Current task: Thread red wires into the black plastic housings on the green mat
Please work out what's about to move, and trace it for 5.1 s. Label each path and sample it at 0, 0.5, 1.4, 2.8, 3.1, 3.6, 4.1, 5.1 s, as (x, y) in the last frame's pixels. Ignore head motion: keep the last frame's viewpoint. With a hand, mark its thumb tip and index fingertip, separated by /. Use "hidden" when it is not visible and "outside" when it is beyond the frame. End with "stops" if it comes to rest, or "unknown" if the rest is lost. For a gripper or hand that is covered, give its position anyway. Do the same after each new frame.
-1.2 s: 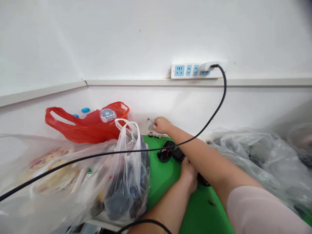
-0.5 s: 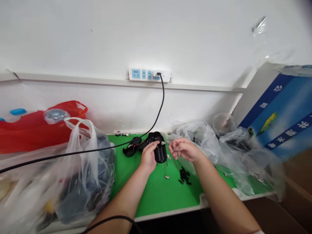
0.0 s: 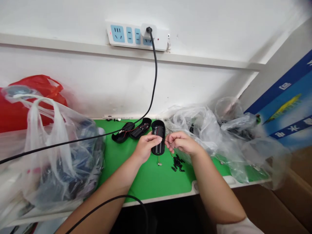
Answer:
thin red wire with metal connector: (164, 140) (164, 138) (160, 134) (165, 130) (167, 130) (158, 136) stops
black plastic housing: (158, 137) (158, 137) (158, 137) (148, 131) (153, 133) stops
left hand: (162, 140)/(162, 139) (161, 140)/(162, 137) (158, 136)/(159, 134) (153, 133)/(143, 131) (158, 136)/(148, 126) (161, 141)/(152, 125) stops
right hand: (174, 147)/(174, 147) (174, 141)/(173, 141) (163, 139)/(162, 134) (173, 129)/(173, 128) (170, 132)/(170, 130) (163, 138)/(158, 137) (163, 140)/(158, 140) (161, 138)/(160, 139)

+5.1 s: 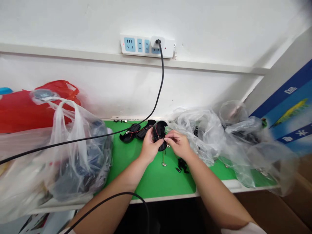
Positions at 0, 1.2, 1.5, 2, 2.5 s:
left hand: (164, 139)/(157, 127) (163, 140)/(157, 127) (164, 140)/(159, 127) (164, 139)/(162, 127) (163, 140)/(163, 131)

